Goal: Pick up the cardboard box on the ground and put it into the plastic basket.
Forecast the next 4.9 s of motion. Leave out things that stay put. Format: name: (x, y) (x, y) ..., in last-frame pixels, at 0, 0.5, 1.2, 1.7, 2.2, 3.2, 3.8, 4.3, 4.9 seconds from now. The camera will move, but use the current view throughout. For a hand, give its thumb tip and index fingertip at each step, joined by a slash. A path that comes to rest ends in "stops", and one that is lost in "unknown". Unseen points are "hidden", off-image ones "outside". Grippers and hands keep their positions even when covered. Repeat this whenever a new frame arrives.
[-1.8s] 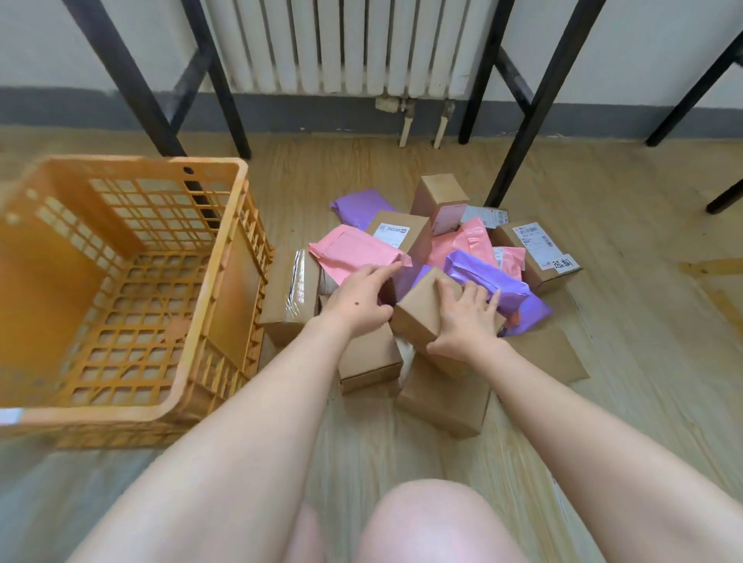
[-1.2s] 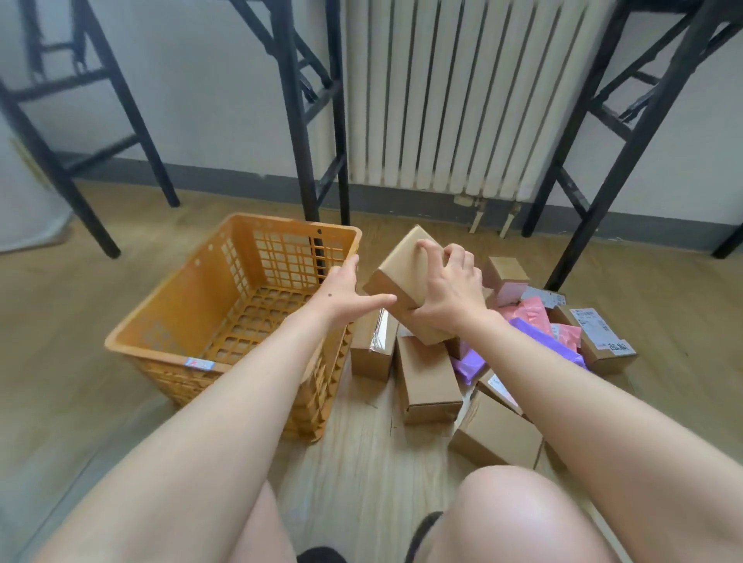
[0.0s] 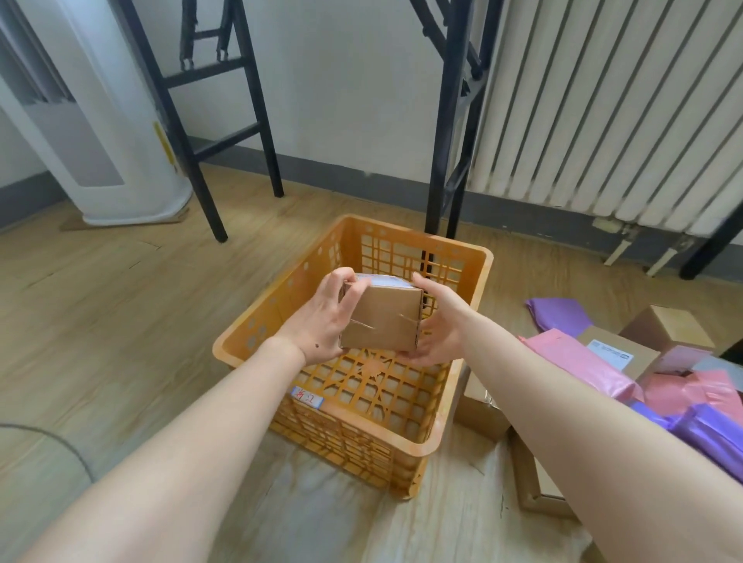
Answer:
small cardboard box with red-marked label: (381, 313) (384, 305) (390, 367) (412, 401) (405, 411) stops
taped cardboard box with narrow label: (483, 406) (483, 406) (483, 406) (483, 406) (483, 406) (496, 365) (543, 247) (480, 259) (462, 234)
pink plastic mailer bag: (578, 363) (578, 363) (578, 363) (578, 363) (578, 363) (576, 355) (513, 367) stops
left hand: (349, 342)/(370, 279) (380, 315)/(325, 272) (403, 388)/(352, 335) (423, 438)/(392, 370) (402, 438)/(393, 399) (411, 325)/(412, 324) (477, 247)/(452, 250) (447, 257)/(419, 273) (454, 291)/(410, 214)
right hand: (405, 279)/(406, 326) (389, 309)/(415, 313) (454, 274)/(478, 256) (505, 301)/(522, 298) (481, 349)/(500, 350) (470, 361)/(507, 330) (562, 251)/(607, 227) (527, 268)/(538, 249) (463, 245)/(522, 245)

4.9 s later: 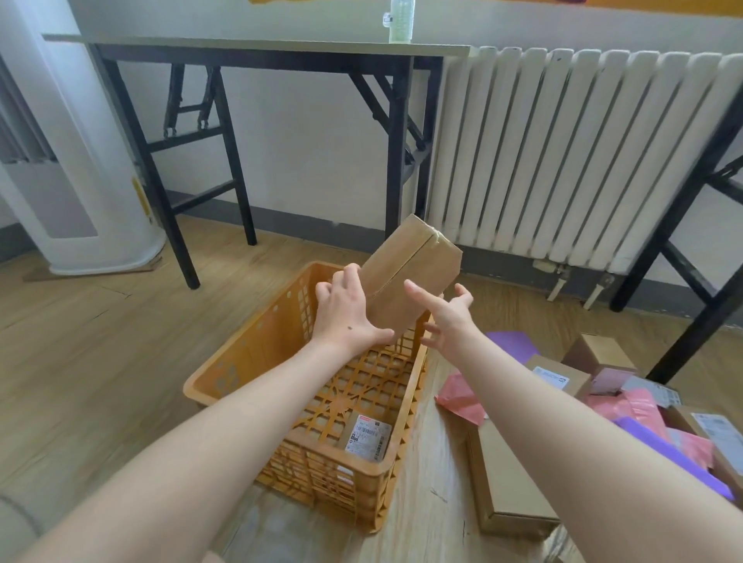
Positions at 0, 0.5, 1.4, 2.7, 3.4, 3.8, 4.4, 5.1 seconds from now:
taped cardboard box with narrow label: (404, 276) (384, 306) (389, 338) (322, 413) (290, 403) (285, 406) (295, 406) (298, 395)
left hand: (397, 323)/(359, 261) (323, 339)/(350, 278) (361, 380)/(352, 317) (334, 447)/(304, 382) (303, 428)/(270, 375) (283, 440)/(265, 382) (301, 413)/(323, 394) (421, 328)/(417, 302)
right hand: (402, 285)/(454, 284) (435, 278)/(434, 323) (416, 318)/(450, 316) (404, 323)/(411, 301) (410, 329)/(414, 307) (418, 329)/(422, 308) (445, 338)/(447, 317) (443, 345)/(443, 323)

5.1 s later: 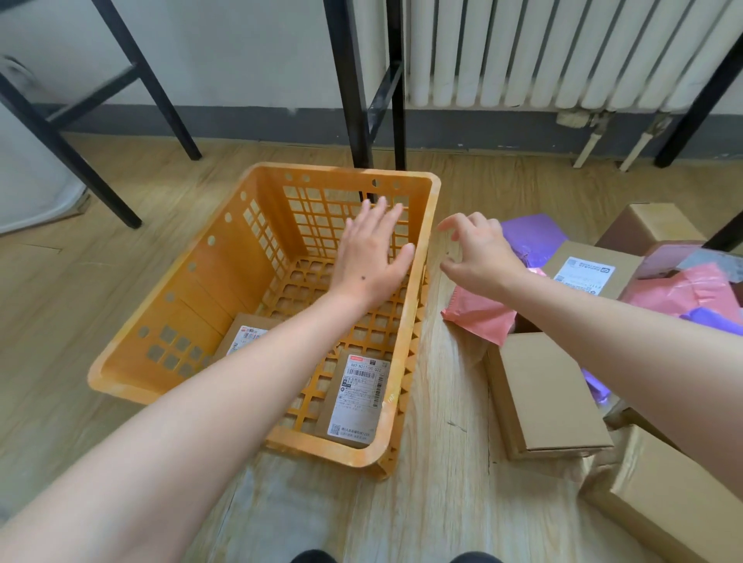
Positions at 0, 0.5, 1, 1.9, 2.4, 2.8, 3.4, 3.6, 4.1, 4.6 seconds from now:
taped cardboard box with wide label: (546, 395) (546, 395) (539, 397) (534, 271) (417, 237) (385, 238) (351, 206) (351, 215) (291, 316) (306, 310)
left hand: (410, 238)/(399, 199) (516, 313)/(518, 275) (484, 347)/(500, 307) (504, 244)/(443, 184) (371, 205)/(383, 228) (340, 231)/(346, 255) (359, 234)/(289, 214) (361, 265)/(293, 224) (316, 350)/(258, 313) (321, 346)/(274, 303)
right hand: (444, 257)/(441, 225) (530, 340)/(531, 314) (499, 391)/(537, 326) (500, 237)/(572, 181) (440, 180)/(505, 171) (411, 194)/(434, 200) (355, 213)/(420, 210) (344, 234)/(399, 222) (326, 316)/(324, 286) (358, 319)/(337, 260)

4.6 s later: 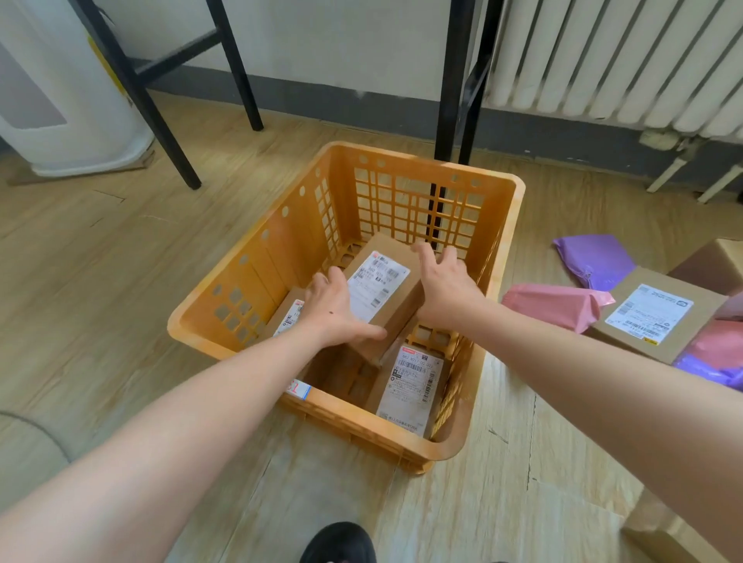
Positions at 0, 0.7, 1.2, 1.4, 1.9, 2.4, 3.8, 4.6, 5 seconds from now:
small cardboard box with red-marked label: (409, 388) (409, 388) (401, 402) (402, 399) (400, 366) (429, 264) (404, 249) (409, 268) (425, 249)
taped cardboard box with narrow label: (288, 323) (288, 323) (288, 323) (288, 323) (288, 323) (288, 323) (288, 323) (308, 340) (349, 346)
taped cardboard box with wide label: (377, 295) (370, 252) (371, 255) (360, 263) (351, 265) (334, 246) (409, 382) (404, 385) (404, 385)
left hand: (387, 332)/(343, 283) (363, 297)/(342, 236) (379, 280)/(326, 242) (372, 285)/(319, 248) (362, 280)/(306, 249) (349, 262)/(282, 228) (403, 425)/(396, 361) (330, 359)/(291, 300) (377, 363)/(336, 304)
right hand: (427, 311)/(414, 249) (423, 300)/(417, 254) (426, 385)/(371, 370) (408, 393)/(358, 389) (422, 389)/(347, 360) (432, 303)/(373, 250) (403, 284)/(346, 238) (405, 298)/(352, 263) (425, 281)/(368, 239)

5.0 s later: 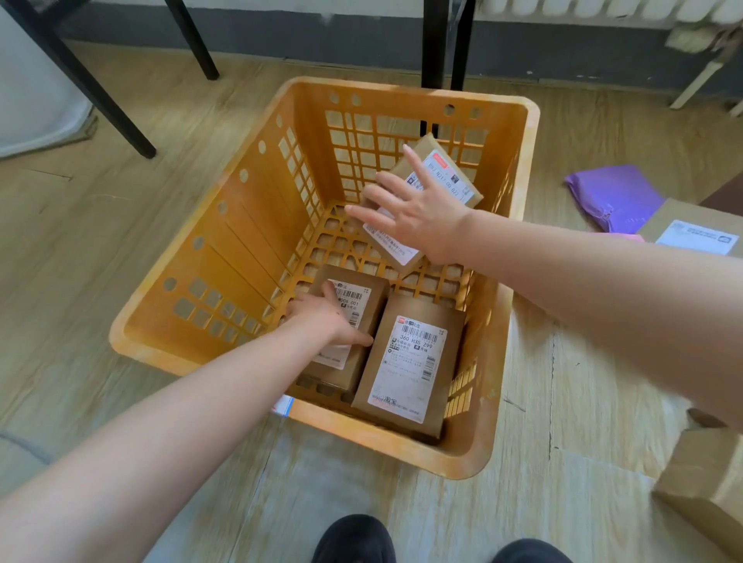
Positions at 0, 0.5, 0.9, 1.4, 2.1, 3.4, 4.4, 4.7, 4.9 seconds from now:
small cardboard box with red-marked label: (419, 205) (411, 212) (412, 233) (391, 231) (415, 349) stops
taped cardboard box with narrow label: (341, 327) (336, 331) (328, 335) stops
cardboard box with yellow-marked label: (694, 234) (694, 234) (694, 234) (694, 234) (694, 234) (698, 266) outside (405, 88) (372, 157)
left hand: (374, 343)/(322, 279) (369, 340)/(341, 261) (371, 329)/(339, 270) (371, 247)/(345, 229) (381, 321)/(365, 296) (660, 274)/(646, 259) (513, 46)/(529, 54) (328, 92)/(301, 101) (300, 159)/(285, 146)
right hand: (422, 244)/(347, 199) (416, 251)/(341, 206) (426, 264)/(350, 227) (428, 268)/(343, 206) (423, 292)/(371, 237) (687, 274)/(691, 289) (643, 30)/outside (442, 112)/(453, 55) (397, 162)/(399, 104)

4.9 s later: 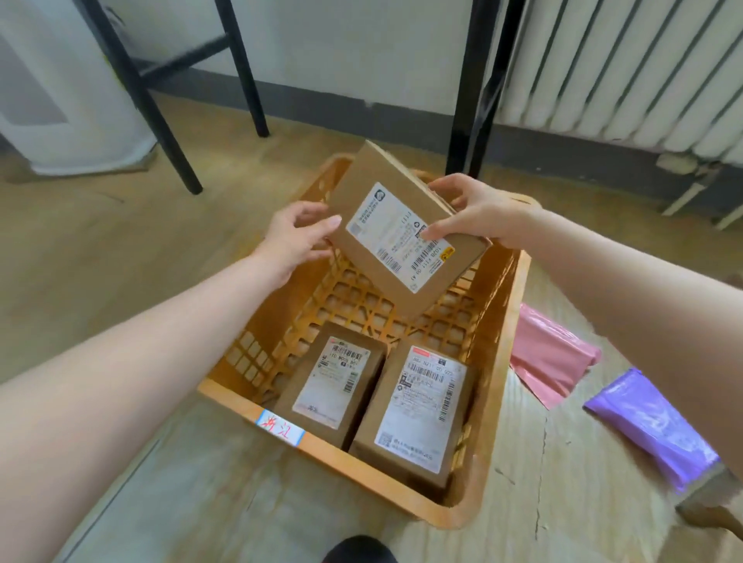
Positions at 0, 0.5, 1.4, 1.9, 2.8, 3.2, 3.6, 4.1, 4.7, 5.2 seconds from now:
cardboard box with yellow-marked label: (401, 230) (419, 306) (418, 318) (421, 318) (435, 317) stops
plain brown cardboard box: outside outside outside outside outside outside outside outside (614, 407) (566, 202)
left hand: (341, 222)/(328, 209) (374, 323)/(361, 288) (344, 336)/(358, 338) (356, 340)/(361, 314) (670, 330)/(668, 261) (716, 501)/outside outside outside (595, 432)/(608, 332) (576, 248)/(507, 177)
right hand: (420, 236)/(427, 190) (404, 269)/(394, 251) (448, 335)/(406, 274) (443, 307)/(421, 276) (683, 321)/(681, 271) outside/(730, 427) outside/(740, 471) outside/(720, 473) (692, 367)/(647, 338) (705, 172)/(656, 184)

